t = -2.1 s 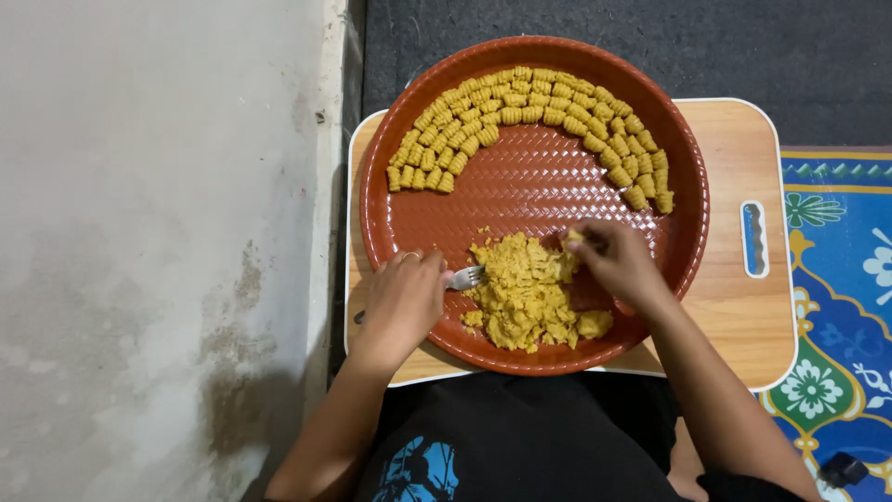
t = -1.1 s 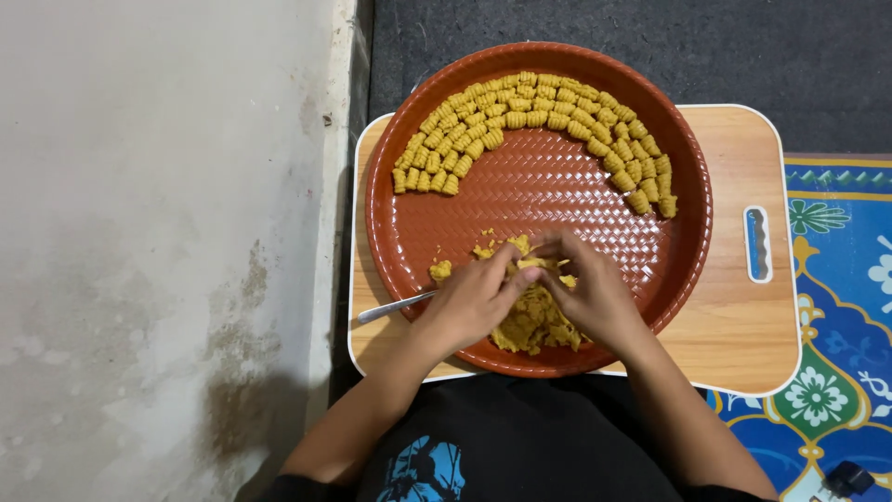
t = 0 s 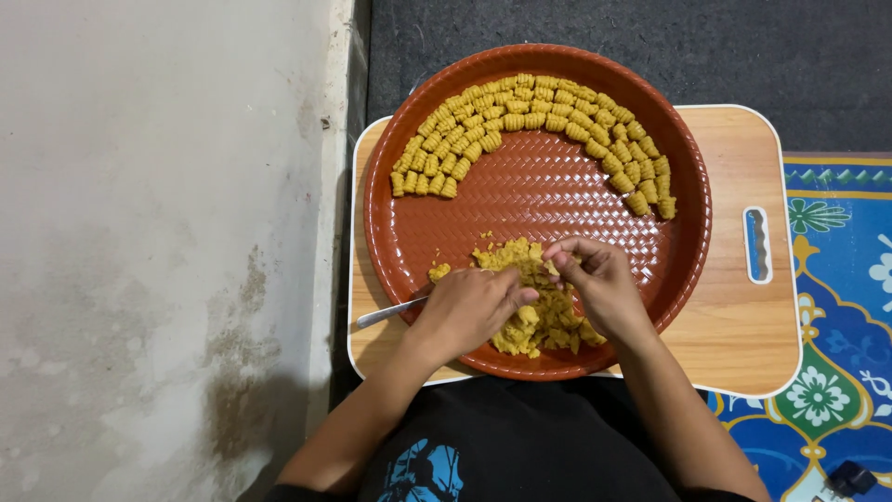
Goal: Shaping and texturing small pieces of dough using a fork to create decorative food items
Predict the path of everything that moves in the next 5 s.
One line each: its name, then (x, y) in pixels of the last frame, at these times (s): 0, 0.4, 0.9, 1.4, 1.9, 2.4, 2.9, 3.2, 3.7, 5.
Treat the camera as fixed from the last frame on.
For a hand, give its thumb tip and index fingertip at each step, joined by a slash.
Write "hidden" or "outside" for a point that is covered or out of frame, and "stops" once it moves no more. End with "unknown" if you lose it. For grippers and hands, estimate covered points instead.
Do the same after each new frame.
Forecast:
small yellow dough piece: (551, 265) (537, 263) (555, 264) (538, 269) (520, 275) (544, 259) hidden hidden hidden hidden
left hand: (532, 287)/(508, 296) (529, 278)/(524, 284) (518, 278)/(515, 293) (528, 289)/(526, 312) (518, 277)/(517, 309) (486, 250)/(512, 234) (474, 304)/(565, 215) (514, 253)/(570, 224) (511, 266)/(573, 234) (506, 212)/(524, 189)
right hand: (554, 255)/(545, 254) (535, 271)/(536, 235) (559, 261)/(555, 251) (533, 286)/(528, 281) (532, 281)/(531, 274) (548, 262)/(549, 247) (426, 350)/(400, 265) (438, 346)/(427, 275) (445, 367)/(435, 253) (523, 264)/(504, 210)

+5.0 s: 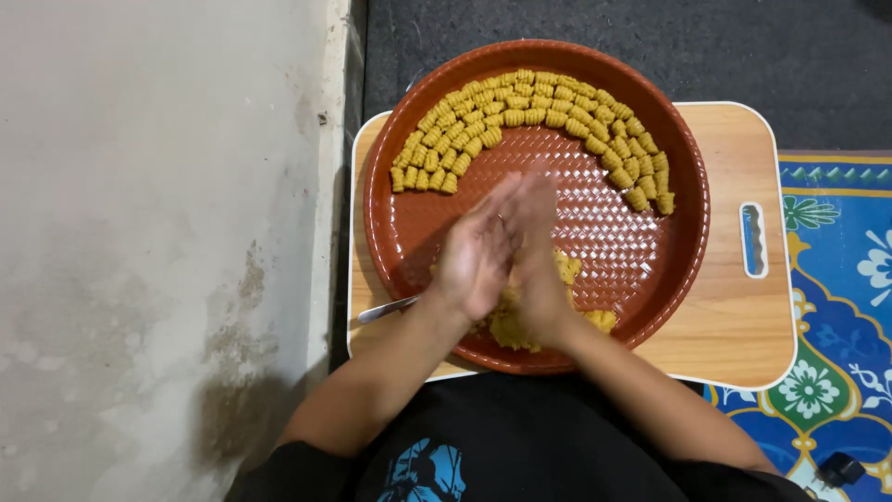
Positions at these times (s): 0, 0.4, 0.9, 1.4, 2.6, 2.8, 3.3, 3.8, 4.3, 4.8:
metal fork: (410, 301) (410, 301) (444, 283) (455, 265) (480, 273) (481, 271) (482, 268) (480, 268) (485, 264) (488, 262)
small yellow dough piece: hidden (545, 229) (557, 230) (522, 252) (522, 257) (521, 258) (524, 252) (524, 248) (531, 242) (535, 236)
left hand: (505, 198)/(523, 177) (467, 231)/(469, 211) (427, 298)/(428, 293) (437, 280)/(446, 284) (463, 288)/(470, 293) (462, 286)/(468, 295) (466, 284)/(466, 302) (466, 284)/(464, 300) (470, 281)/(473, 286) (473, 280)/(475, 286)
right hand: (525, 247)/(504, 197) (562, 220)/(535, 202) (550, 234)/(550, 216) (518, 258)/(519, 236) (520, 268)/(520, 249) (523, 263)/(520, 250) (515, 258)/(515, 242) (516, 259)/(516, 237) (504, 252)/(515, 223) (512, 239)/(519, 213)

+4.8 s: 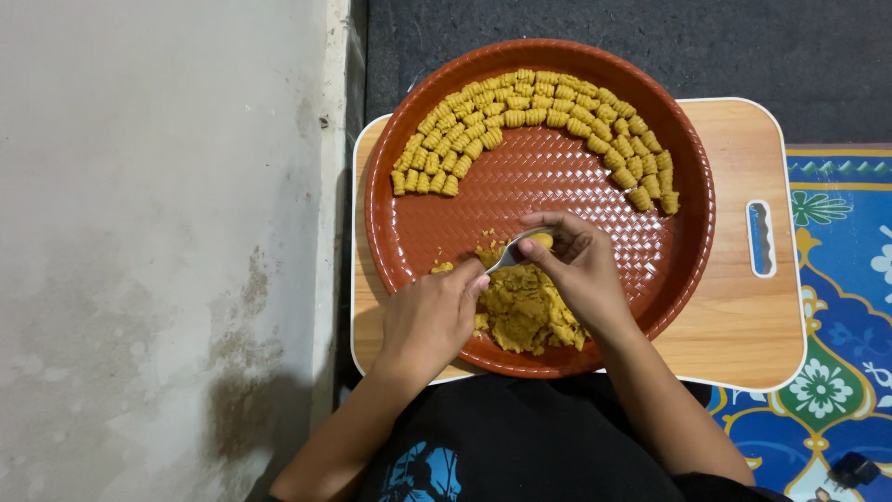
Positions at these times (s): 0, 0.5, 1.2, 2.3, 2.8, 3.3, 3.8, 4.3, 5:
small yellow dough piece: (539, 241) (539, 243) (533, 242) (528, 245) (522, 229) (522, 225) (520, 222) (519, 228) (516, 233)
left hand: (476, 286)/(479, 293) (475, 290)/(480, 295) (472, 286)/(478, 294) (480, 298)/(488, 306) (485, 293)/(500, 302) stops
right hand: (516, 245)/(523, 218) (528, 234)/(528, 210) (544, 223)/(546, 186) (536, 224)/(547, 184) (508, 257)/(524, 236) (518, 239)/(518, 238) (527, 231)/(519, 230) stops

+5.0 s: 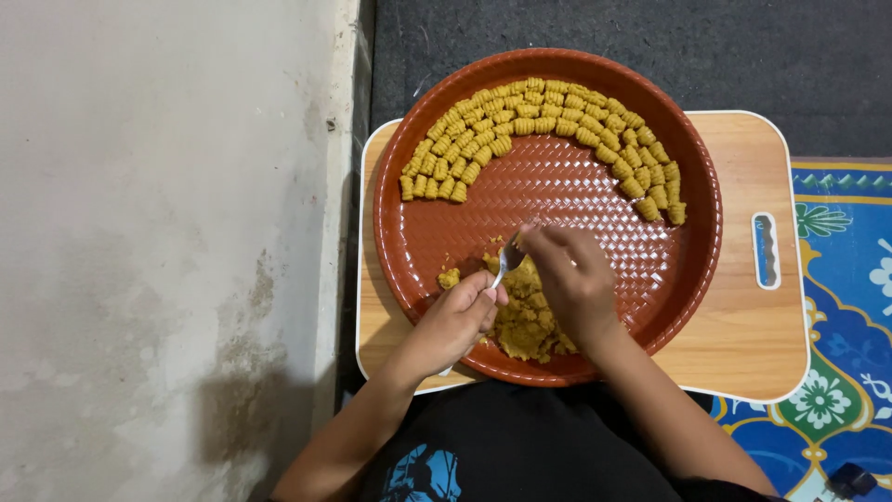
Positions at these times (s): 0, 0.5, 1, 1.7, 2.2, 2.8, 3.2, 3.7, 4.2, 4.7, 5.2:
metal fork: (496, 283) (497, 281) (482, 283) (443, 295) (444, 279) (454, 289) (456, 286) (430, 303) stops
small yellow dough piece: (524, 234) (520, 241) (544, 189) (529, 132) (521, 138) stops
small yellow dough piece: hidden hidden hidden hidden hidden hidden hidden (550, 266) (562, 270) (572, 271) (572, 261)
left hand: (490, 292)/(504, 299) (491, 294)/(506, 302) (475, 298)/(491, 309) (441, 311)/(440, 327) (441, 300)/(446, 307) (440, 291)/(443, 295) (443, 291)/(438, 293) (499, 277)/(496, 282) (512, 282)/(506, 291) stops
right hand: (531, 237)/(528, 229) (523, 243)/(526, 226) (538, 202)/(536, 186) (529, 146)/(532, 132) (548, 301)/(537, 265) (541, 291)/(518, 262) (533, 276)/(524, 270) (553, 281)/(541, 264) (556, 283)/(553, 262) (572, 270)/(558, 258) (565, 262)/(553, 253)

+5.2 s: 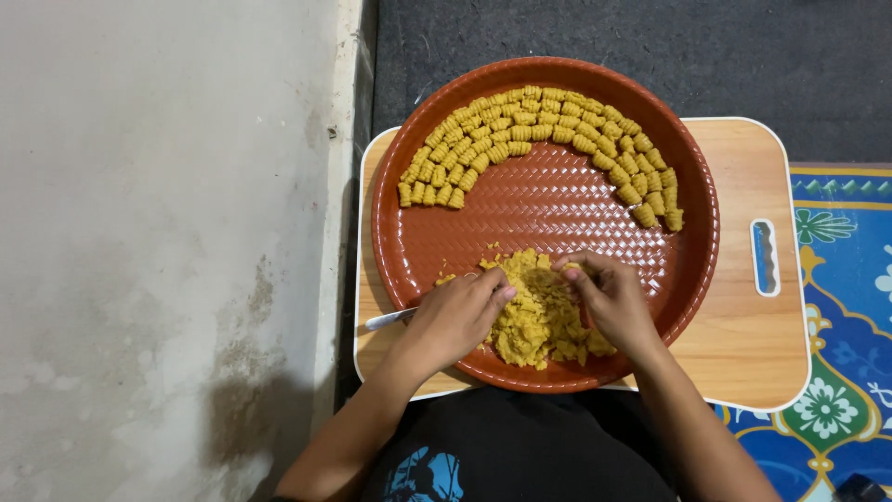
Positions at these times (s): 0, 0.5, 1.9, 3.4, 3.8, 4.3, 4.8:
small yellow dough piece: (570, 268) (530, 285) (535, 278) hidden hidden hidden hidden
left hand: (505, 294)/(502, 294) (516, 284)/(514, 296) (538, 252)/(564, 229) (509, 271)/(581, 243) (536, 233)/(572, 250) (476, 295)/(480, 237) (533, 233)/(524, 177)
right hand: (562, 269)/(551, 260) (537, 289)/(533, 264) (541, 267)/(548, 238) (508, 249)/(494, 184) (466, 327)/(450, 264) (484, 295)/(467, 235) (559, 234)/(528, 212)

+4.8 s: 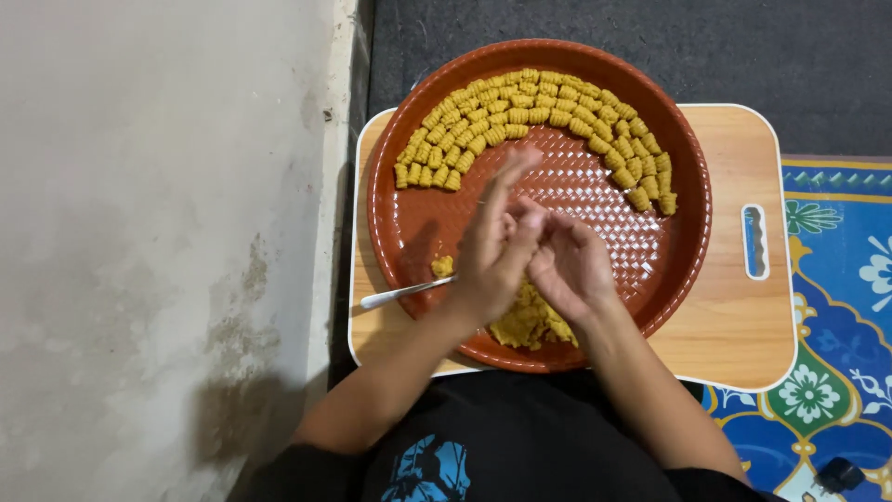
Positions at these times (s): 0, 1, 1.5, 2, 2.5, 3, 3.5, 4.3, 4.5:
metal fork: (429, 284) (482, 268) (496, 266) (493, 260) (500, 255) (507, 254) (514, 252) (510, 257) (501, 263)
small yellow dough piece: hidden (526, 251) (527, 250) (526, 239) (536, 235) (548, 228) (552, 226) (549, 230) (545, 240)
left hand: (532, 213)/(524, 158) (470, 276)/(465, 287) (481, 278)/(479, 295) (483, 271)/(481, 286) (491, 270)/(490, 277) (499, 268)/(496, 275) (503, 266)/(500, 273) (491, 272)/(493, 282) (485, 275)/(488, 288)
right hand: (558, 220)/(527, 199) (521, 262)/(524, 240) (528, 259)/(532, 244) (524, 256)/(517, 225) (514, 252)/(528, 201) (520, 228)/(533, 195) (543, 213)/(536, 201) (574, 214)/(544, 184) (545, 277)/(528, 222)

